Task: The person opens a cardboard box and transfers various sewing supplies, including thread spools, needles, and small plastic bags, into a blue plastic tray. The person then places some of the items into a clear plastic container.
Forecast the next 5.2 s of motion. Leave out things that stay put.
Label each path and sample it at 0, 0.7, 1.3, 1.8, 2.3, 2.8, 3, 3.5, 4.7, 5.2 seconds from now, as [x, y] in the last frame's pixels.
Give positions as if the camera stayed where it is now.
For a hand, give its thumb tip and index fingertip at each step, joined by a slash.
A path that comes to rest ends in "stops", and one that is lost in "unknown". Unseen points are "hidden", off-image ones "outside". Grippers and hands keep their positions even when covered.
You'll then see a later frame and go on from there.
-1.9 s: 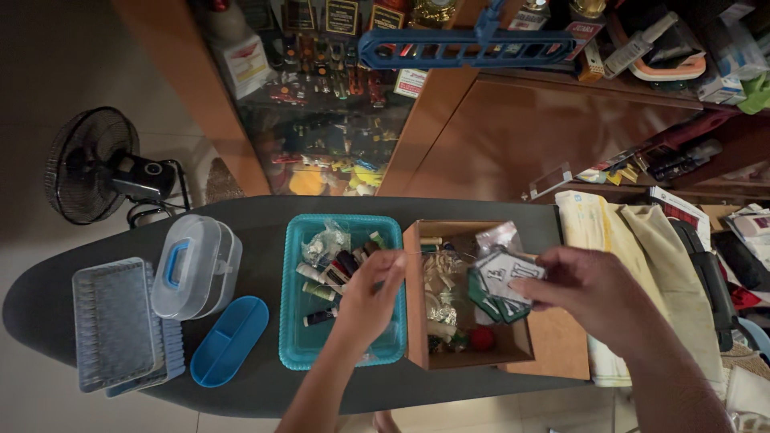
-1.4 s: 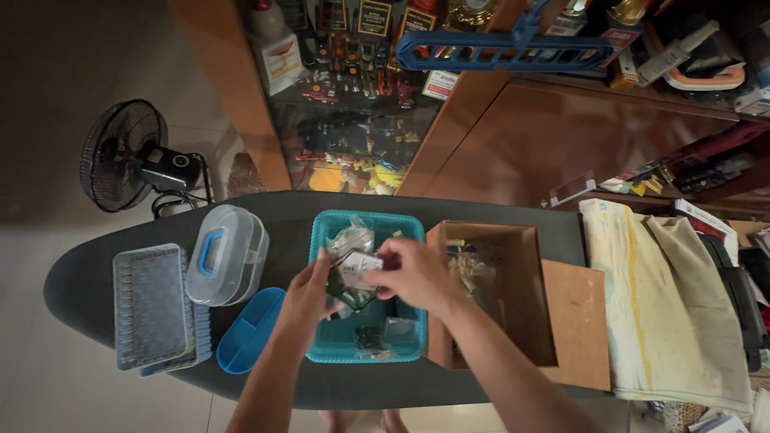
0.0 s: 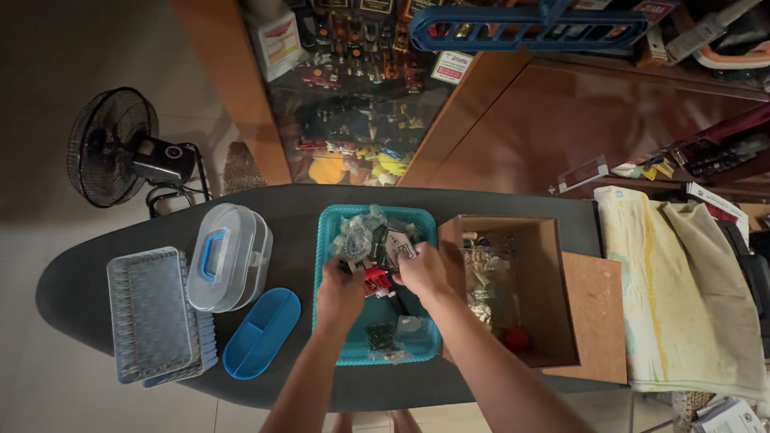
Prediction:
green and white patches: [392, 247] [405, 230] stops
red yarn ball: [516, 339] [521, 335] [528, 329] [451, 260] [342, 238] [338, 235] [336, 225] stops
white cord bundle: hidden hidden hidden hidden hidden hidden hidden hidden [403, 241] [340, 248]
small clear plastic bag: hidden hidden hidden hidden hidden hidden hidden hidden [428, 251] [395, 250]
left hand: [359, 269]/[339, 258] [469, 285]/[466, 277] [491, 278]/[488, 275] [490, 281]/[468, 248] [355, 247]/[332, 224] [346, 258]/[329, 226] [367, 260]/[347, 233] [467, 297]/[454, 277] [433, 236]/[438, 227] [348, 265]/[321, 250]
right hand: [397, 251]/[407, 249] [530, 321]/[529, 319] [535, 330]/[530, 302] [475, 259]/[473, 253] [499, 283]/[505, 284] [512, 319]/[505, 299] [495, 330]/[486, 300] [499, 322]/[493, 317] [444, 275]/[436, 248] [423, 249]/[423, 242]

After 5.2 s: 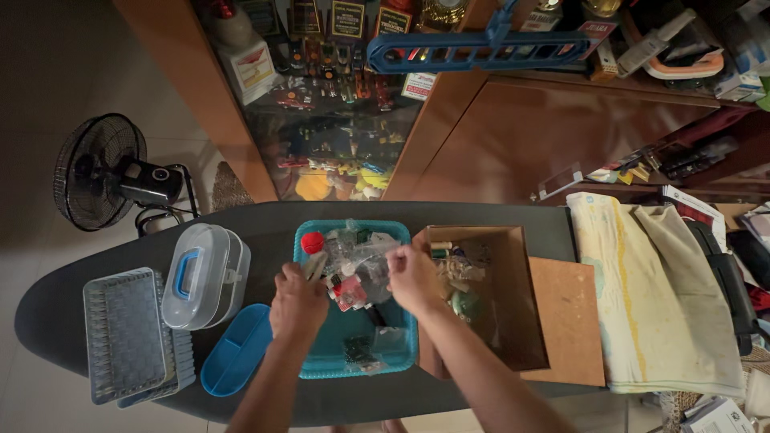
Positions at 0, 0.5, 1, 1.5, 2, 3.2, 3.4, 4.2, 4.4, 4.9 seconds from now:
bagged pale green discs: [464, 306] [464, 306] [464, 306] [476, 306] hidden [386, 275] [316, 286] [326, 329] stops
clear zip bag with red stripe: hidden hidden hidden hidden hidden hidden hidden [456, 295] [457, 302] [439, 282]
left hand: [322, 282]/[295, 269] [341, 287]/[314, 266] [466, 286]/[462, 275] [463, 283]/[461, 276] [461, 285]/[460, 276] [373, 272]/[374, 263] [308, 283]/[305, 277] [312, 328]/[318, 301] [329, 310]/[322, 291] [448, 310]/[412, 251]
right hand: [393, 264]/[394, 256] [450, 288]/[452, 286] [473, 309]/[488, 288] [494, 308]/[492, 296] [453, 317]/[458, 296] [394, 272]/[391, 268] [390, 258]/[384, 251] [468, 333]/[460, 296] [467, 319]/[467, 296] [461, 284]/[460, 286]

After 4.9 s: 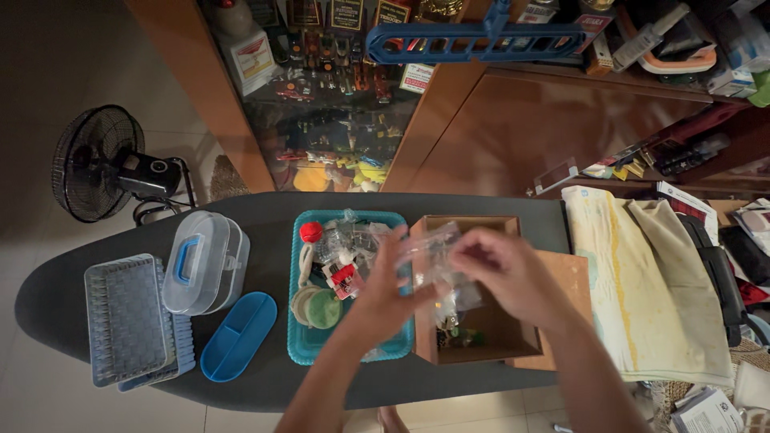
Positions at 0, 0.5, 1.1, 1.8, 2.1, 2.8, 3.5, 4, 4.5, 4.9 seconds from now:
clear zip bag with red stripe: [434, 261] [313, 270] [323, 267] [308, 268] stops
small bag of metal fasteners: [455, 254] [451, 254] [471, 264] [491, 237] [483, 240] [373, 265] [376, 287] [386, 284] stops
bunch of thread spools: [445, 243] [445, 243] [445, 243] [445, 243] [445, 243] [445, 243] [445, 243] [445, 243] [461, 246] [473, 249]
left hand: [442, 288]/[408, 231] [302, 275]/[280, 244] [316, 285]/[294, 243] [312, 274]/[295, 225] [403, 251]/[386, 215] [370, 205]/[368, 206] [359, 235]/[355, 232] [372, 227]/[370, 228] [380, 228]/[378, 230] [374, 229]/[373, 230]
right hand: [456, 264]/[455, 266] [468, 269]/[459, 241] [479, 274]/[480, 258] [500, 244]/[507, 225] [495, 248]/[497, 227] [384, 267]/[389, 266] [384, 281]/[379, 260] [460, 269]/[458, 248] [434, 281]/[425, 251] [440, 280]/[431, 264]

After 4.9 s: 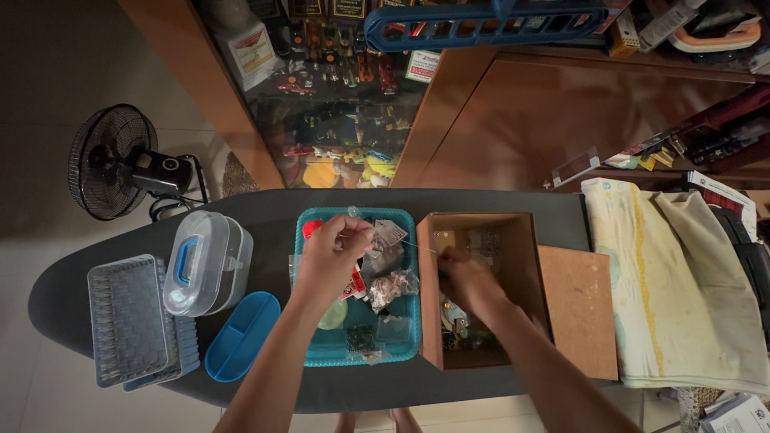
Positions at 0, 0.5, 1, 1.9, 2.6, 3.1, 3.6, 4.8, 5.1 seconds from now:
bunch of thread spools: [467, 264] [488, 260] [360, 241] [377, 262] stops
round blue needle case: hidden [455, 299] [455, 299] [455, 299] [455, 299] [457, 302] [463, 311] [485, 275] [412, 267]
left hand: [369, 232]/[369, 233] [363, 239]/[363, 235] [302, 253]/[307, 241] [356, 268]/[358, 255] [438, 274]/[437, 264] [438, 275]/[435, 265] [392, 283]/[391, 271] [345, 324]/[349, 322] [308, 250]/[307, 246]
right hand: [444, 283]/[434, 266] [493, 293]/[482, 260] [365, 278]/[356, 255] [478, 300]/[476, 294] [483, 337]/[475, 319] [482, 311]/[471, 301] [489, 305]/[462, 276] [492, 273]/[492, 276] [423, 265]/[421, 256]

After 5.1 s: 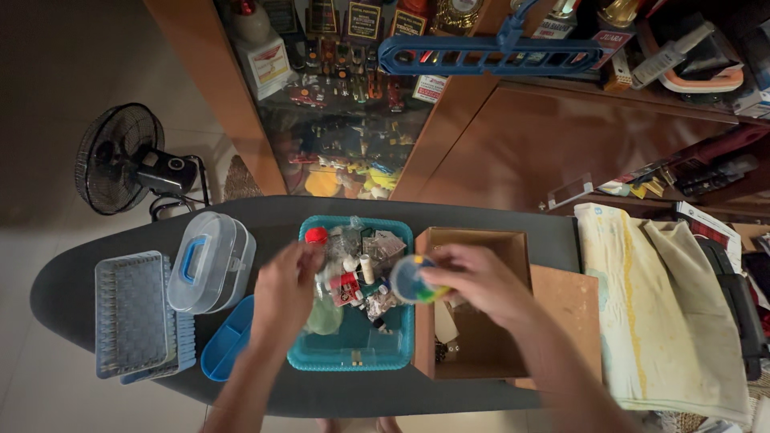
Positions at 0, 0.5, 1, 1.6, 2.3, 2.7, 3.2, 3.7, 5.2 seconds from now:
round blue needle case: [415, 279] [376, 265] stops
left hand: [317, 257]/[317, 253] [339, 225]/[347, 213] [336, 230]/[336, 211] [345, 269]/[339, 258] [358, 367]/[360, 361] [392, 254]/[398, 244] [397, 260]/[400, 245] [454, 319]/[435, 295] [441, 306]/[432, 286]
right hand: [427, 278]/[425, 269] [381, 265]/[385, 247] [397, 271]/[390, 248] [387, 325]/[390, 306] [424, 278]/[422, 270] [465, 337]/[455, 313] [463, 336]/[437, 326] [458, 336]/[448, 319] [481, 284]/[475, 286]

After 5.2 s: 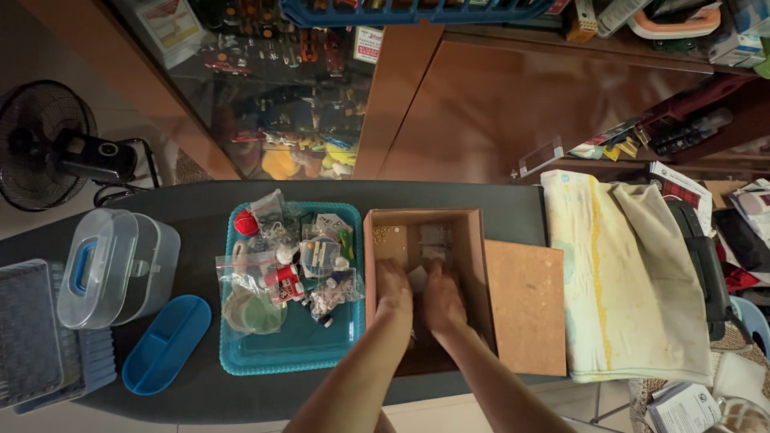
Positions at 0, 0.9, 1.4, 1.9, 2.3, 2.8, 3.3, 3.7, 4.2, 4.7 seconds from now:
lime green thread spool: hidden [298, 292] [237, 301] [239, 274] [242, 278] [238, 290] [233, 290] [230, 290] hidden hidden
white paper card: [417, 278] [411, 284] [430, 266] [275, 257] [273, 298] [262, 303] [262, 303] [262, 303] [262, 303] [243, 305]
tiny clear packet: [434, 235] [434, 235] [434, 235] [434, 235] [434, 235] [434, 235] [434, 235] [432, 237] [333, 294] hidden
left hand: [394, 295]/[385, 273] [318, 308]/[293, 266] [256, 316]/[228, 273] [251, 296]/[230, 246] [247, 298]/[234, 248] [250, 309]/[230, 255] [246, 311]/[236, 259] [262, 324]/[252, 266] [268, 306]/[263, 277] [216, 302]/[222, 284]
right hand: [435, 268]/[431, 270] [418, 293]/[416, 266] [415, 279]/[429, 273] [259, 269]/[287, 245] [277, 271]/[295, 234] [284, 271]/[300, 242] [456, 268]/[462, 254] [437, 251]/[436, 244] [340, 326]/[343, 324] [246, 343]/[239, 336]

